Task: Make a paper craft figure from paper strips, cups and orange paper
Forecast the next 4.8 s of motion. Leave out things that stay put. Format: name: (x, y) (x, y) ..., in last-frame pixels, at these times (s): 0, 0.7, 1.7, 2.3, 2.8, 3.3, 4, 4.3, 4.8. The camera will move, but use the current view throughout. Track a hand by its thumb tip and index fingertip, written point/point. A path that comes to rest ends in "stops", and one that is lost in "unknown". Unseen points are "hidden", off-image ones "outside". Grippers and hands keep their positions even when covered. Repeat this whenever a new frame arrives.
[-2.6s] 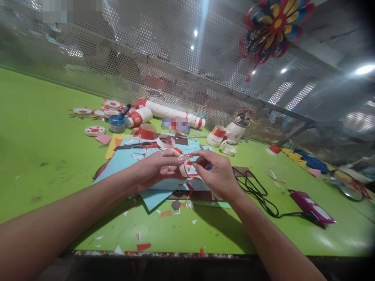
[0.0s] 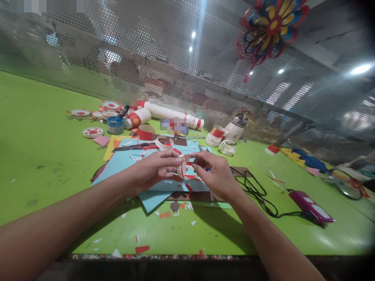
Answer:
small white paper cup base with red trim: (182, 167) (176, 162) (180, 170) (185, 161) (174, 153) (170, 149) (171, 149) (174, 153) (174, 152)
blue hot glue gun: (207, 169) (207, 169) (207, 169) (207, 169) (207, 169) (213, 165) (234, 145) (226, 147) (211, 151)
left hand: (184, 160)/(185, 163) (178, 152)/(184, 154) (184, 156)/(186, 167) (183, 154)/(190, 152) (174, 145)/(177, 145) (169, 141)/(175, 143) (172, 143)/(176, 143) (174, 145)/(178, 145) (174, 144)/(180, 144)
right hand: (193, 165)/(187, 159) (209, 153)/(209, 160) (190, 168)/(190, 172) (197, 159)/(197, 165) (218, 166)/(219, 168) (218, 172)/(217, 168) (227, 152)/(223, 149) (220, 159)/(212, 164) (210, 167)/(203, 170)

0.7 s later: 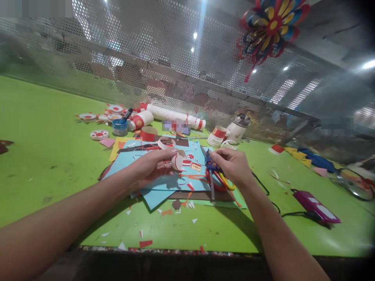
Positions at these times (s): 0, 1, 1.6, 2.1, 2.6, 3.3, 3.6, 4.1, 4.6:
small white paper cup base with red trim: (178, 162) (181, 170) (185, 161) (175, 153) (172, 150) (172, 149) (175, 153) stops
blue hot glue gun: (210, 164) (210, 164) (210, 164) (210, 164) (213, 164) (230, 143) (220, 148) (208, 153) (205, 153)
left hand: (179, 152)/(184, 154) (185, 156)/(187, 167) (183, 154)/(190, 152) (175, 146)/(178, 146) (170, 141)/(176, 144) (173, 144)/(177, 144) (175, 146)/(179, 146) stops
right hand: (209, 153)/(210, 160) (190, 167)/(191, 171) (197, 158)/(198, 165) (219, 166)/(220, 168) (219, 172)/(218, 168) (227, 151)/(223, 149) (219, 159)/(212, 163) (209, 167)/(203, 170) (208, 165)/(205, 174)

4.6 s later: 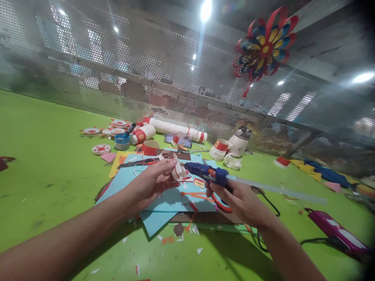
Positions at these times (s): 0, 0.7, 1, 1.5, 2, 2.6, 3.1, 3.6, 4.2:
blue hot glue gun: (210, 174) (210, 174) (210, 174) (212, 173) (214, 173) (219, 167) (213, 176) (216, 176) (216, 176)
right hand: (212, 184)/(210, 194) (212, 184)/(210, 191) (212, 184)/(213, 194) (213, 184)/(213, 194) (215, 184)/(214, 192) (218, 174)/(218, 173) (219, 181)/(217, 177) (202, 194)/(203, 197) (199, 210)/(200, 215)

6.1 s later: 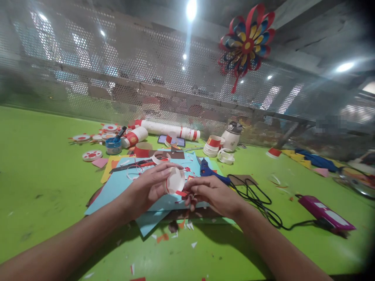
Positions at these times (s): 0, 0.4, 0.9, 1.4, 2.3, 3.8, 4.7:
small white paper cup base with red trim: (176, 180) (174, 182) (173, 180) (174, 180) (178, 189) (179, 191) (176, 189)
short red and white paper strip: (182, 194) (180, 196) (187, 182) (187, 182) (183, 182) (183, 186) hidden
left hand: (173, 171)/(183, 167) (172, 171)/(181, 169) (172, 172)/(177, 173) (174, 173)/(180, 173) (180, 180)/(182, 188) (181, 182)/(184, 187) (180, 179)/(184, 185)
right hand: (189, 190)/(183, 194) (187, 194)/(187, 197) (189, 187)/(191, 188) (188, 187)/(191, 189) (184, 184)/(185, 187) (185, 185)/(186, 187) (190, 178)/(190, 176)

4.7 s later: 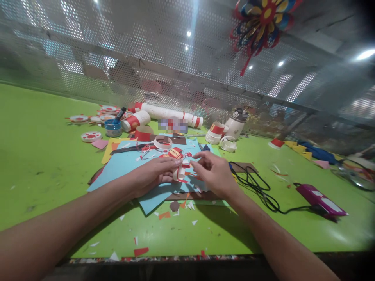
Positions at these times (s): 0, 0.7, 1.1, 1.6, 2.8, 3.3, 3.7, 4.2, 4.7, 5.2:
small white paper cup base with red trim: (179, 171) (180, 174) (179, 173) (185, 165) (180, 163) (178, 161) (175, 157) stops
blue hot glue gun: (207, 151) (207, 151) (207, 151) (207, 151) (207, 151) (209, 158) (221, 146) (206, 154) stops
left hand: (183, 162)/(187, 168) (183, 160)/(190, 172) (182, 156)/(189, 171) (183, 166)/(191, 154) (179, 160)/(185, 153) (177, 160)/(182, 152) (174, 155)/(179, 149) (173, 151)/(179, 149) (175, 153)/(179, 149) (175, 154)/(179, 147)
right hand: (193, 162)/(193, 160) (189, 168)/(185, 163) (190, 166)/(185, 167) (190, 162)/(189, 164) (205, 177)/(206, 179) (216, 165)/(214, 164) (220, 154)/(219, 147) (207, 165)/(209, 172) (204, 162)/(210, 171) (206, 162)/(215, 173)

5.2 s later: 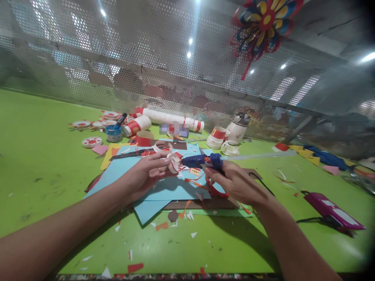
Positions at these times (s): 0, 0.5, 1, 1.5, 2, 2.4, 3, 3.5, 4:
small white paper cup base with red trim: (174, 163) (174, 163) (175, 163) (174, 163) (173, 162) (172, 162) (173, 161) (174, 162) (179, 171)
blue hot glue gun: (205, 162) (206, 162) (207, 162) (210, 160) (217, 160) (216, 167) stops
thin red and white paper strip: (199, 196) (199, 196) (199, 196) (199, 196) (199, 196) (199, 196) (200, 186) (200, 178) (196, 171)
left hand: (173, 161)/(178, 154) (173, 161)/(177, 157) (173, 161)/(178, 154) (172, 160)/(177, 154) (172, 160)/(176, 150) (171, 159)/(175, 153) (172, 158)/(174, 152) (173, 161)/(177, 154) (178, 170)/(185, 161)
right hand: (205, 169)/(215, 181) (206, 169)/(216, 180) (207, 169)/(217, 180) (210, 167)/(217, 177) (216, 164)/(217, 159) (223, 169)/(217, 159) (204, 197)/(205, 198) (202, 181)/(203, 184) (201, 174)/(199, 176)

